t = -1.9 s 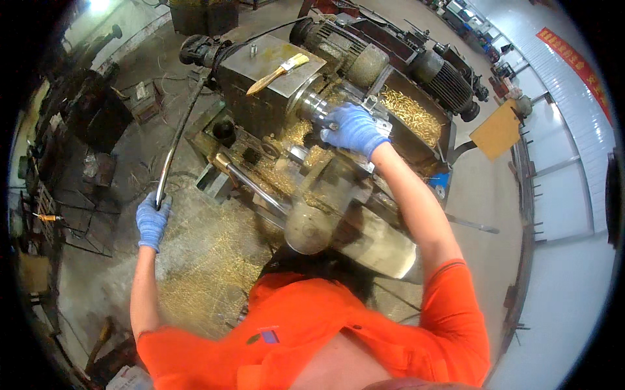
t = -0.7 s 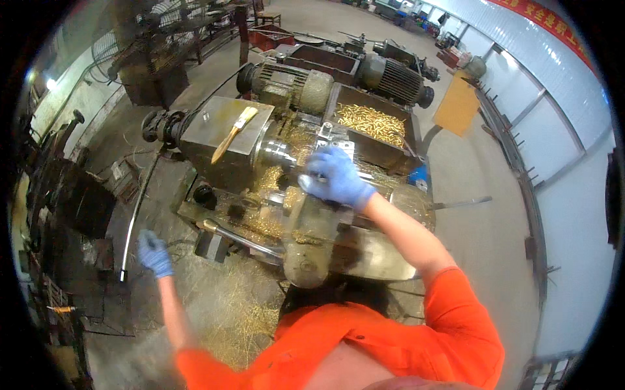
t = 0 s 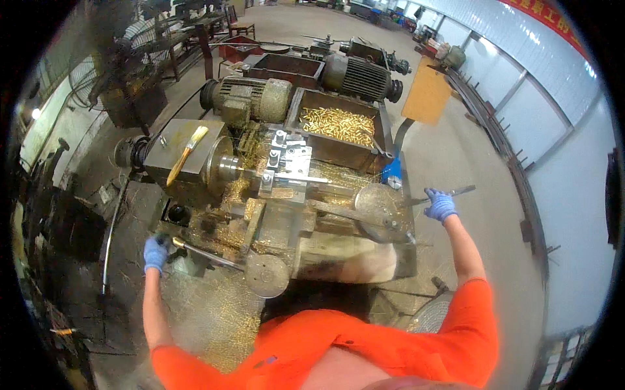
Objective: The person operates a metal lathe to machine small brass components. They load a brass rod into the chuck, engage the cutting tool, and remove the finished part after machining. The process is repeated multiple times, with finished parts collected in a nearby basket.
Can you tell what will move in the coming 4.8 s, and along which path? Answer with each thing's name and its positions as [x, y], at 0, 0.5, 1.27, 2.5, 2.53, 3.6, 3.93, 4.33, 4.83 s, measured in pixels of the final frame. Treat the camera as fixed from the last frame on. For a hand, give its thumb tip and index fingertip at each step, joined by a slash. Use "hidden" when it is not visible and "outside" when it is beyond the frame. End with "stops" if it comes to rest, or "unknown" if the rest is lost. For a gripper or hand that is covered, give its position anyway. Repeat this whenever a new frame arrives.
short chrome feed lever with disc hub: [210, 255] [212, 257] [203, 254] [203, 282] [204, 288] [199, 293] [197, 293] [206, 286] [206, 286]
long straight feed lever with disc hub: [441, 196] [443, 226] [440, 259] [442, 221] [444, 226] [445, 252] stops
lathe slide with tool holders: [290, 164] [284, 162] [280, 157] [284, 168] [283, 170] [279, 172] [279, 171] [281, 163] [284, 161]
left hand: [169, 240]/[167, 235] [180, 217]/[179, 222] [173, 213]/[172, 217] [168, 265]/[171, 271] [169, 269]/[171, 275] [169, 281]/[171, 286] [167, 280]/[170, 286] [192, 265]/[186, 266] [186, 259]/[183, 263]
right hand: [427, 211]/[428, 190] [441, 231]/[447, 226] [455, 283]/[460, 286] [457, 227]/[463, 223] [458, 230]/[464, 226] [467, 267]/[471, 269] [465, 269]/[469, 270] [465, 271]/[470, 272] [464, 274]/[470, 276]

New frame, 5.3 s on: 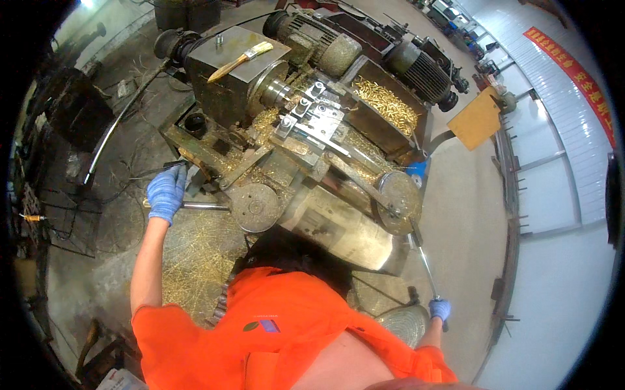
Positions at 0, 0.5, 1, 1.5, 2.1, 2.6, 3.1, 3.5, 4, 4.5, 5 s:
short chrome feed lever with disc hub: [195, 206] [195, 206] [195, 206] [195, 206] [183, 209] [188, 240] [196, 257] [199, 248] [199, 248] [199, 248] [216, 239]
long straight feed lever with disc hub: [430, 273] [429, 278] [427, 282] [424, 284] [433, 255] [438, 219] [440, 246] [428, 265] stops
lathe slide with tool holders: [318, 115] [321, 116] [320, 116] [321, 118] [317, 118] [315, 128] [307, 131] [297, 126] [305, 125] [307, 124] [310, 124]
long spiral brass shaving: hidden [253, 167] [253, 167] [253, 167] [253, 167] [253, 167] [253, 167] [228, 166] [200, 165] hidden hidden
left hand: [184, 170]/[178, 172] [184, 169]/[180, 170] [184, 169]/[180, 169] [184, 170]/[179, 171] [162, 185]/[156, 188] [165, 234]/[164, 243] [172, 258]/[177, 272] [206, 228]/[196, 229] [176, 235]/[171, 235] [168, 235]/[163, 236] [222, 248]/[212, 247]
right hand: [433, 302]/[437, 303] [429, 306]/[434, 309] [426, 309]/[431, 313] [423, 311]/[427, 315] [437, 261]/[443, 258] [444, 223]/[449, 217] [440, 248]/[444, 247] [428, 268]/[433, 271] [428, 267]/[433, 271] [437, 289]/[442, 289] [440, 298]/[445, 301]

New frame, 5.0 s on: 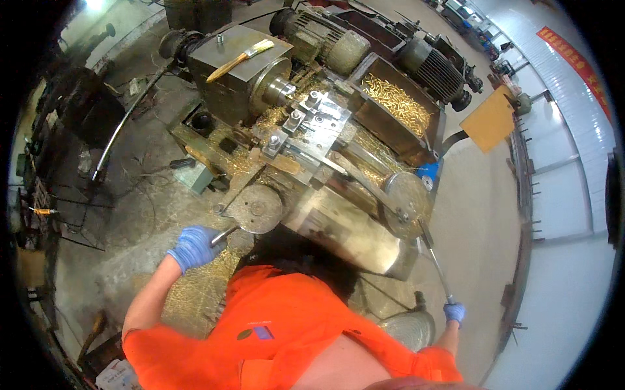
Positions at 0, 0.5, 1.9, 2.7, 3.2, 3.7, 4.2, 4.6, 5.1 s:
short chrome feed lever with disc hub: [221, 237] [221, 237] [221, 234] [210, 256] [207, 193] [209, 167] [219, 173] stops
long straight feed lever with disc hub: [439, 273] [439, 277] [434, 288] [453, 235] [453, 241] [426, 273] [455, 236] [460, 220] [460, 220]
lathe slide with tool holders: [319, 123] [319, 123] [319, 122] [328, 128] [338, 115] [328, 99] [340, 108] stops
left hand: [225, 246]/[215, 244] [224, 244]/[215, 244] [223, 243]/[214, 243] [177, 254]/[184, 262] [175, 150]/[176, 159] [194, 117]/[195, 128] [203, 123]/[203, 131] [187, 169]/[181, 163] [190, 174]/[188, 168]
right hand: [447, 306]/[451, 308] [445, 309]/[449, 312] [433, 321]/[439, 325] [454, 238]/[460, 235] [452, 245]/[456, 240] [421, 281]/[426, 287] [448, 235]/[458, 230] [420, 253]/[433, 246] [429, 229]/[436, 227]

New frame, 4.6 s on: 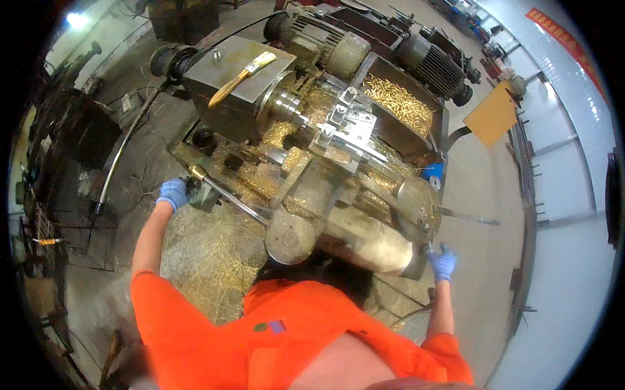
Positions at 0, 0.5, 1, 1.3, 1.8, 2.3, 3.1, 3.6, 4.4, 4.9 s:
long bent steel clamping lever: [124, 142] [124, 142] [132, 132] [133, 143] [157, 144] [154, 164] stops
wooden-handled paintbrush: [242, 77] [242, 77] [242, 77] [242, 77] [242, 77] [241, 77] [309, 112] [322, 98] [252, 80] [244, 86]
left hand: [192, 188]/[186, 182] [196, 193]/[193, 186] [110, 183]/[102, 178] [120, 196]/[114, 198] [152, 202]/[140, 197] [226, 98]/[218, 80] [297, 124]/[296, 119] [312, 98]/[310, 97] [238, 108]/[231, 87] [232, 163]/[225, 158]
right hand: [431, 252]/[442, 244] [440, 231]/[446, 228] [367, 136]/[375, 125] [295, 130]/[304, 123] [333, 140]/[341, 132] [398, 196]/[409, 182] [400, 239]/[406, 234] [403, 243]/[410, 239] [415, 259]/[422, 256] [413, 330]/[416, 332]

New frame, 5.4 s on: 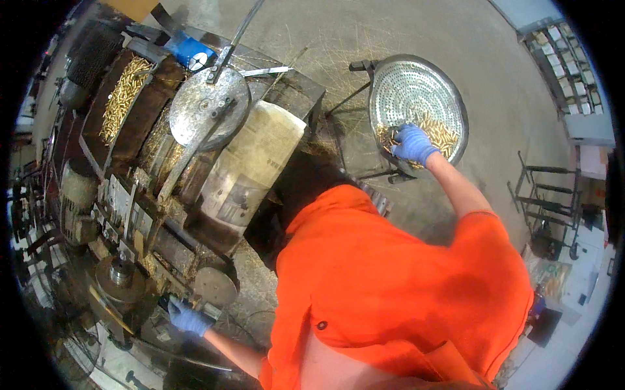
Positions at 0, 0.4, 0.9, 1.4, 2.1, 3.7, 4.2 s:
small brass workpiece: hidden hidden [189, 234] [197, 245] [197, 246] hidden hidden
left hand: [171, 296]/[170, 296] [170, 301]/[172, 297] [186, 240]/[200, 216] [204, 236]/[212, 229] [208, 237]/[208, 226] [224, 350]/[221, 348] [225, 350]/[224, 349]
right hand: [395, 149]/[401, 142] [386, 134]/[392, 118] [226, 253]/[199, 239] [222, 255]/[210, 244] [220, 254]/[211, 243] [139, 257]/[131, 238] [141, 257]/[126, 250]

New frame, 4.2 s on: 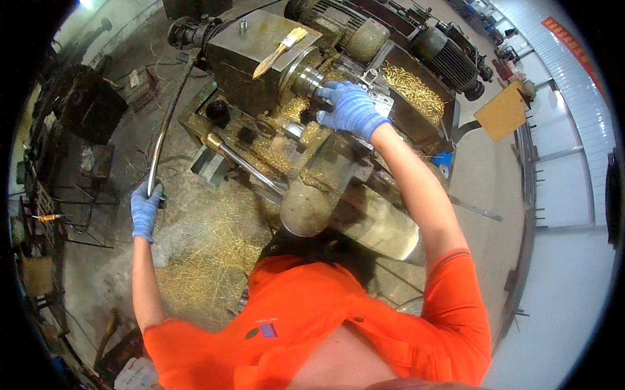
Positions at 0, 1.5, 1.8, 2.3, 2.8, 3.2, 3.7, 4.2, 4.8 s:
long bent steel clamping lever: [167, 123] [133, 116] stops
short chrome feed lever with disc hub: [246, 165] [246, 165] [246, 165] [243, 166] [238, 163] [237, 161] [230, 160] [223, 197] [218, 202]
long straight feed lever with disc hub: [473, 209] [473, 209] [472, 212] [463, 241] [446, 263] [445, 263] [442, 262] [463, 227] [454, 251]
lathe slide with tool holders: [376, 97] [376, 97] [371, 105] [362, 99] [359, 97] [356, 96] [352, 93] [357, 107] [353, 109]
left hand: [161, 186]/[160, 183] [196, 160]/[192, 154] [205, 122]/[203, 121] [222, 112]/[214, 115] [214, 111]/[209, 115] [214, 108]/[209, 113] [208, 111]/[203, 118] [186, 169]/[184, 177] [180, 178]/[179, 183]
right hand: [321, 115]/[324, 94] [447, 209]/[453, 205] [457, 216]/[468, 202] [449, 234]/[455, 235] [448, 290]/[451, 295] [446, 293]/[448, 298] [441, 269]/[447, 269] [469, 241]/[476, 236] [461, 269]/[464, 271]

